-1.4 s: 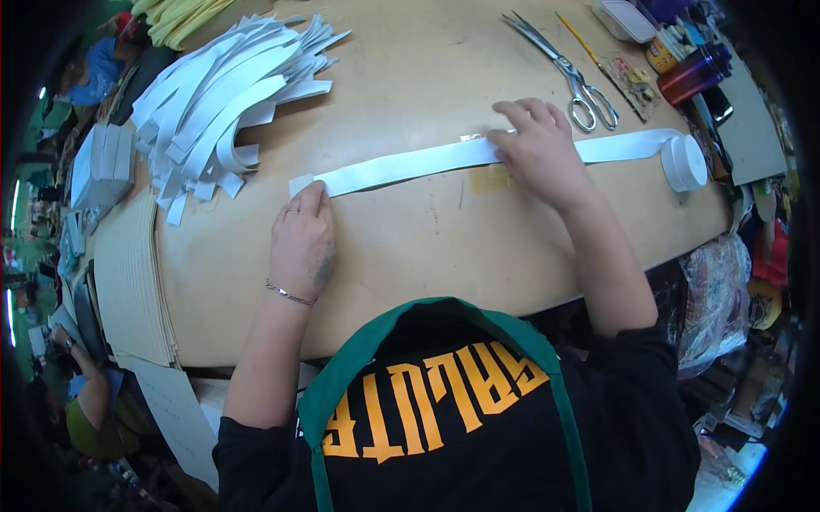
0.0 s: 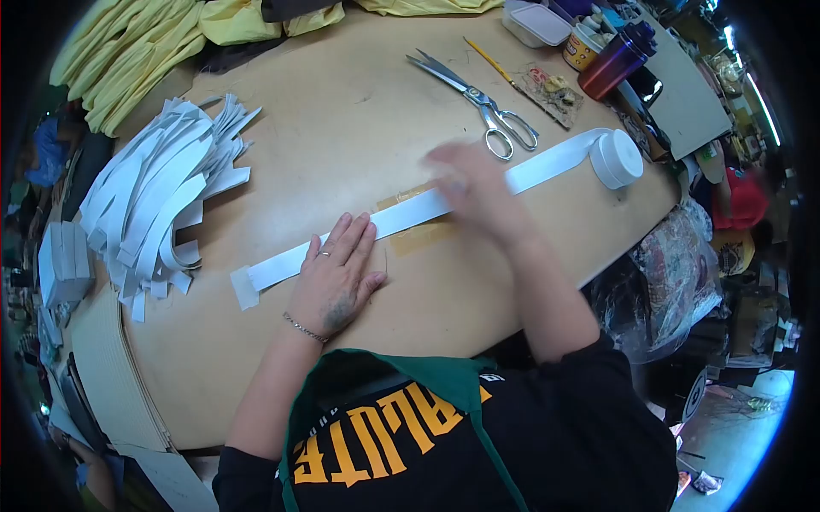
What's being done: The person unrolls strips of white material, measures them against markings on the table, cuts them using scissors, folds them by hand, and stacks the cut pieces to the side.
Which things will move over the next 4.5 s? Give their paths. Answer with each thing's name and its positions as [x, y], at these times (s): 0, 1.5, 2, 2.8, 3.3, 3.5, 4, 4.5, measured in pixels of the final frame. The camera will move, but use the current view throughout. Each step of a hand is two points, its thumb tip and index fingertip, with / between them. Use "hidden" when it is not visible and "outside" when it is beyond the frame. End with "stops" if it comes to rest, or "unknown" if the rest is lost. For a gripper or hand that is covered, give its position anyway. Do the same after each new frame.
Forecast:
large silver scissors: [478, 100] [441, 327] [427, 306] [430, 296] [422, 285] [420, 282] [493, 201] [475, 88]
long white band: [416, 210] [420, 201] [412, 206] [411, 210] [411, 212] [433, 205] [493, 189] [493, 189]
right hand: [436, 183]/[428, 157] [464, 360]/[469, 385] [436, 340]/[457, 365] [431, 344]/[453, 365] [433, 320]/[459, 352] [430, 317]/[458, 348] [515, 270]/[509, 292] [496, 124]/[502, 115]

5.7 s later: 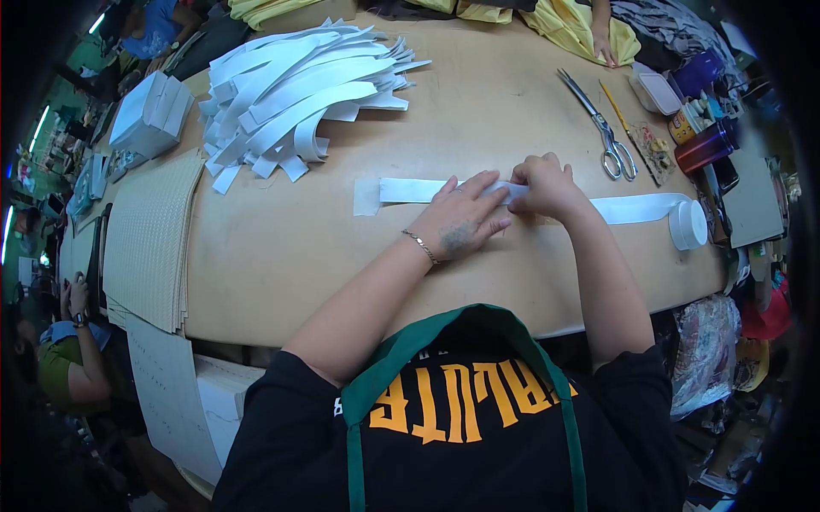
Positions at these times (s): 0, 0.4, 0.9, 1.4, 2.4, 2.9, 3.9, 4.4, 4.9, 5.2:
long white band: [609, 210] [640, 205] [626, 204] [564, 212] [569, 211] [578, 221] [544, 218] [518, 201] [508, 196] [510, 193]
short white strip: [433, 192] [346, 110] [280, 72] stops
left hand: [503, 224]/[498, 188] [350, 86]/[348, 84] [543, 208]/[534, 167] [421, 235]/[419, 234] [443, 223]/[438, 222] [424, 212]/[416, 194] [432, 204]/[434, 200] [396, 190]/[395, 195] [400, 190]/[387, 179] [402, 196]/[389, 178]
right hand: [515, 214]/[518, 192] [540, 198]/[541, 154] [541, 220]/[551, 211] [653, 199]/[673, 156] [548, 223]/[544, 185] [475, 218]/[469, 211] [442, 206]/[444, 206] [576, 204]/[588, 198] [410, 216]/[409, 195] [411, 213]/[414, 195]

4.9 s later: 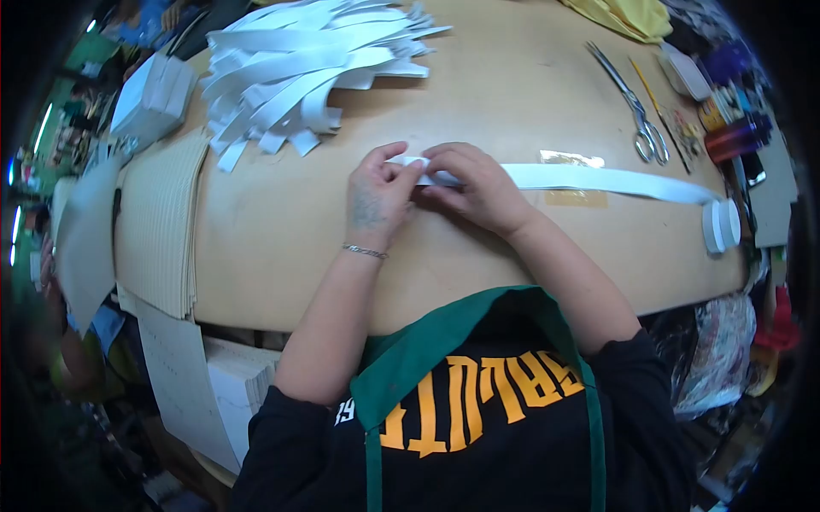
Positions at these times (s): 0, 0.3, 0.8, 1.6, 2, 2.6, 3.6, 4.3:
left hand: [421, 164]/[406, 151] [423, 171]/[408, 151] [422, 171]/[408, 158] [394, 186]/[388, 178] [395, 185]/[392, 180] [393, 184]/[391, 175] [407, 190]/[429, 171] [409, 193]/[438, 171]
right hand: [431, 193]/[431, 170] [433, 189]/[436, 169] [432, 185]/[431, 166] [426, 179]/[421, 167] [425, 181]/[414, 168] [424, 182]/[411, 167] [575, 179]/[579, 167] [557, 192]/[554, 177]

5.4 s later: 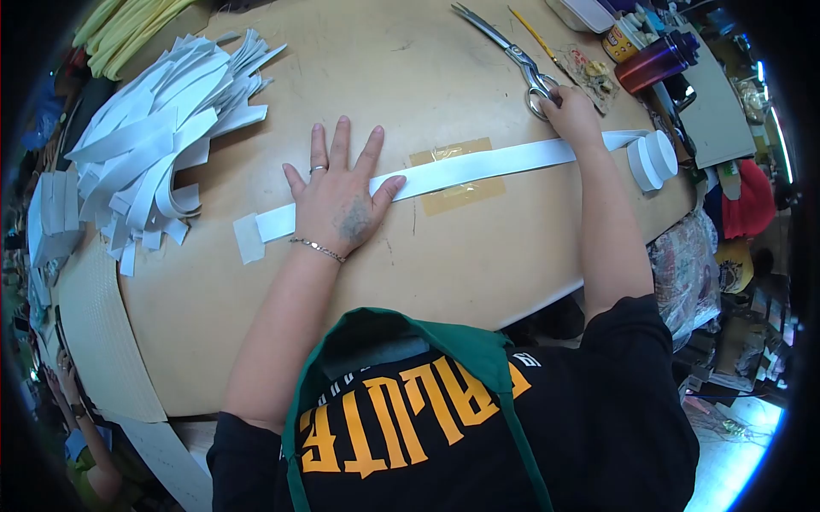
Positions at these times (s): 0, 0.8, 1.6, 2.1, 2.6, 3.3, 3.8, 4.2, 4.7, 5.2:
large silver scissors: [520, 60] [500, 313] [473, 274] [470, 265] [469, 266] [469, 268] [485, 266] [528, 72] [506, 61] [506, 61]
long white band: [455, 170] [460, 167] [464, 165] [466, 164] [466, 165] [467, 167] [485, 164] [534, 158] [546, 154] [546, 158]
right hand: [543, 104]/[551, 97] [515, 366]/[515, 374] [481, 317]/[481, 342] [471, 308]/[480, 335] [469, 311]/[475, 335] [459, 308]/[475, 337] [498, 316]/[498, 345] [541, 116]/[563, 113] [447, 195]/[442, 188] [432, 190]/[426, 165]

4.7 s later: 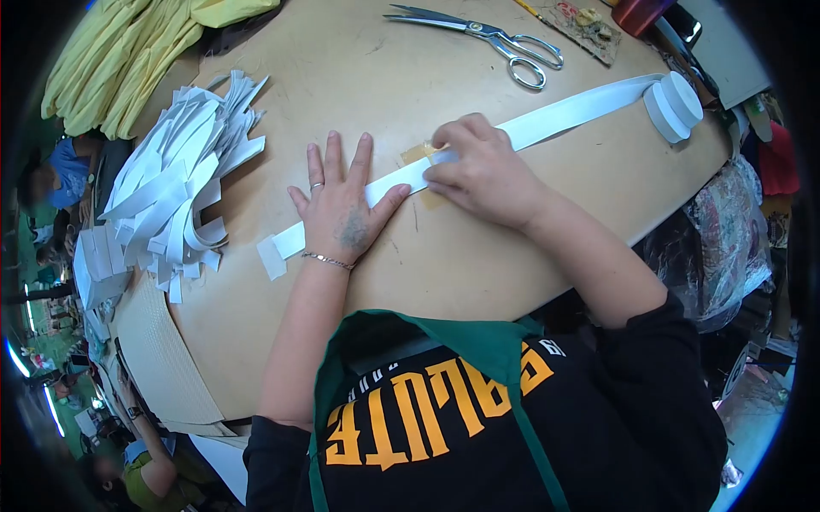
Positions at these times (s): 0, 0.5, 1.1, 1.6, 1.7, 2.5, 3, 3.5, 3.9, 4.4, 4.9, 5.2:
roll of white band: [673, 106] [673, 106] [673, 106] [673, 106] [673, 106] [667, 109] [664, 112] [662, 118] [663, 122] [668, 120] [664, 130] [666, 115]
long white band: [538, 123] [534, 128] [538, 133] [558, 123] [568, 123] [555, 117] [553, 107] [537, 108] [539, 136] [540, 136] [545, 133] [535, 139]
short white strip: [381, 189] [398, 176] [400, 167] [158, 151] stops
left hand: [405, 193]/[364, 140] [404, 192]/[360, 140] [358, 213]/[351, 205] [147, 151]/[121, 142] [235, 142]/[199, 111] [443, 176]/[435, 169] [424, 166]/[416, 167] [400, 189]/[394, 189] [403, 202]/[398, 200] [403, 201]/[397, 199] [401, 204]/[395, 202] [371, 221]/[368, 218]
right hand: [441, 187]/[436, 181] [428, 184]/[418, 160] [400, 190]/[398, 167] [466, 170]/[456, 147] [469, 175]/[460, 151] [655, 81]/[677, 66] [648, 98]/[668, 78] [659, 135]/[655, 79] [650, 114]/[669, 76] [659, 117]/[668, 82] [643, 120]/[650, 63] [662, 139]/[666, 88]

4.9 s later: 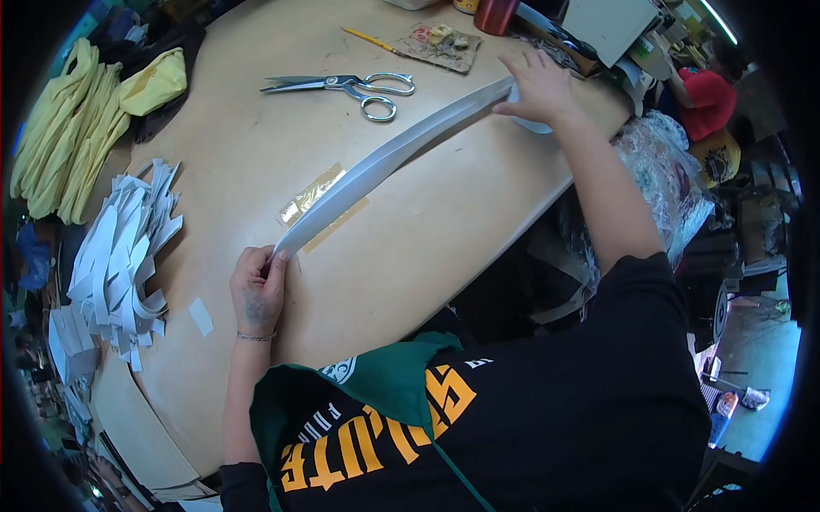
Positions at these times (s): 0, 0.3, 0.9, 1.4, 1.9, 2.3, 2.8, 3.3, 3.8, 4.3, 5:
roll of white band: [528, 111] [529, 97] [533, 99] [549, 91] stops
long white band: [387, 157] [378, 166] [378, 169] [378, 167] [380, 162] [327, 201] [299, 245] [298, 244] [280, 239] [258, 257] [235, 276]
left hand: [282, 252]/[280, 251] [263, 271]/[262, 270] [256, 281]/[256, 281] [258, 282]/[258, 281] [254, 287]/[254, 286] [254, 292]/[252, 289] [226, 289]/[225, 277] [227, 284]/[232, 275] [198, 296]/[203, 292] [203, 302]/[209, 296] [202, 307]/[194, 296]
right hand: [508, 111]/[502, 54] [535, 122]/[525, 71] [528, 115]/[537, 57] [566, 119]/[546, 57] [544, 104]/[550, 50] [376, 172]/[356, 119] [253, 273]/[261, 264] [251, 270]/[263, 264] [326, 217]/[337, 185] [234, 307]/[216, 288] [222, 309]/[209, 302]

